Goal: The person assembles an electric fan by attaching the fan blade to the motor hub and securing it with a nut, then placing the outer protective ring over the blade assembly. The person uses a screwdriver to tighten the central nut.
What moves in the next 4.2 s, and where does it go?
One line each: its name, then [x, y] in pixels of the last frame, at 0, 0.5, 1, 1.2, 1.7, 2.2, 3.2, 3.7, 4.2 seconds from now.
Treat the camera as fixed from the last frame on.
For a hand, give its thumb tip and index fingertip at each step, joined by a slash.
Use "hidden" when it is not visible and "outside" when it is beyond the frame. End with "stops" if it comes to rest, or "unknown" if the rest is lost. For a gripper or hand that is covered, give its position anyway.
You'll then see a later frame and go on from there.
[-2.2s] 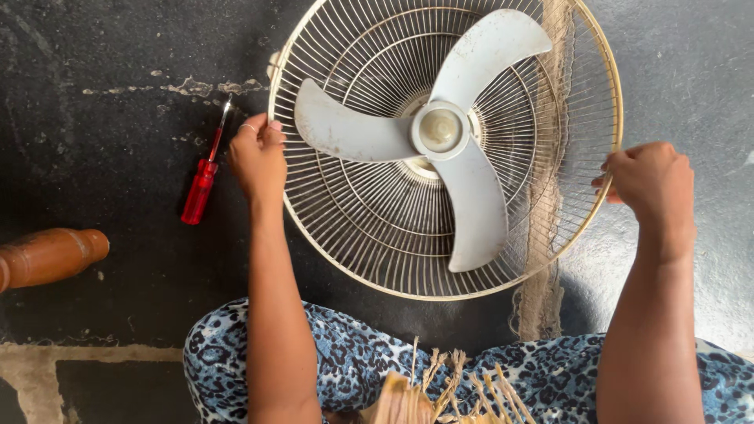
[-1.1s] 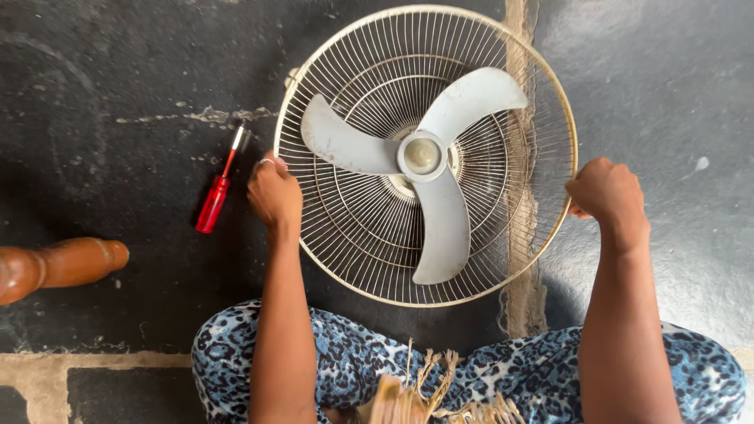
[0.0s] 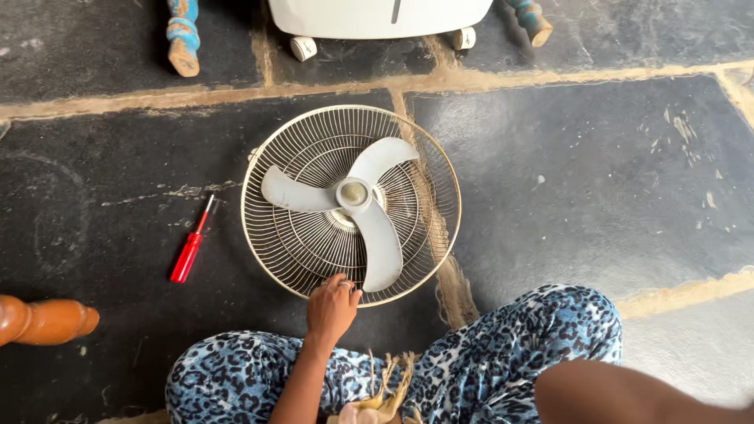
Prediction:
round wire fan guard: [351, 206] [397, 238] [393, 230] [371, 211] [352, 218] [334, 191] [344, 179] [348, 187] [352, 193]
left hand: [361, 291]/[353, 284] [386, 320]/[375, 314] [379, 312]/[370, 311] [362, 298]/[352, 294] [364, 296]/[355, 290] [325, 272]/[313, 263] [255, 250]/[254, 245] stops

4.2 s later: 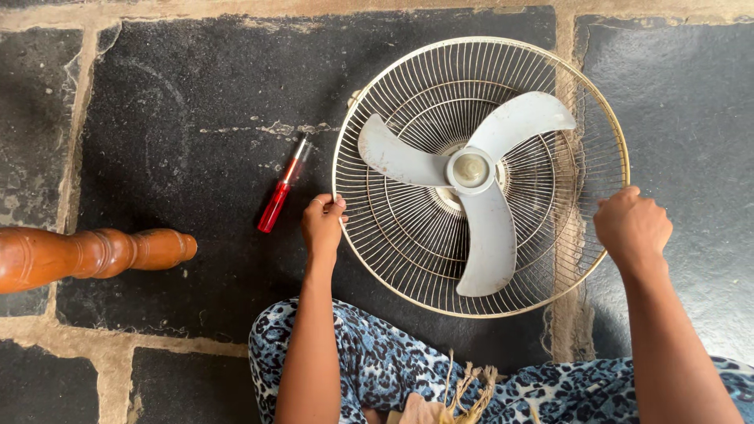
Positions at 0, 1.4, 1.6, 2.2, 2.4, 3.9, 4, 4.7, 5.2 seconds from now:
grey three-blade fan propeller: [470, 171] [473, 171] [474, 173] [650, 141] [732, 127] [699, 133] stops
red-handled screwdriver: [283, 186] [285, 182] [293, 187] [339, 144] [446, 187] [619, 165] [622, 185] [577, 204] [585, 210]
left hand: [343, 200]/[342, 197] [296, 192]/[272, 184] [298, 197]/[280, 192] [344, 158]/[342, 153] [449, 196]/[442, 188] [466, 216]/[459, 203] [474, 225]/[467, 210] [480, 230]/[476, 220] [481, 230]/[476, 219]
right hand: [601, 200]/[628, 203] [506, 229]/[521, 219] [506, 225]/[517, 227] unknown

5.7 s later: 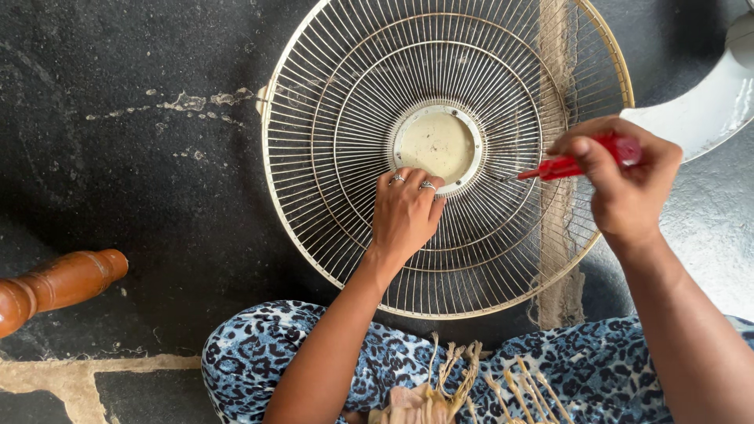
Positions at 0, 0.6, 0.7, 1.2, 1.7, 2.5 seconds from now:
red-handled screwdriver: [568, 165] [560, 193] [560, 193] [581, 173] [577, 182] [610, 165]
left hand: [444, 198]/[438, 183] [443, 199]/[437, 184] [443, 199]/[437, 184] [436, 204]/[453, 189] [440, 200]/[444, 181] [448, 208]/[445, 186]
right hand: [574, 138]/[564, 153] [576, 168]/[569, 214] [574, 173]/[573, 217] [648, 151]/[626, 213] [613, 151]/[591, 207] [697, 127]/[643, 182]

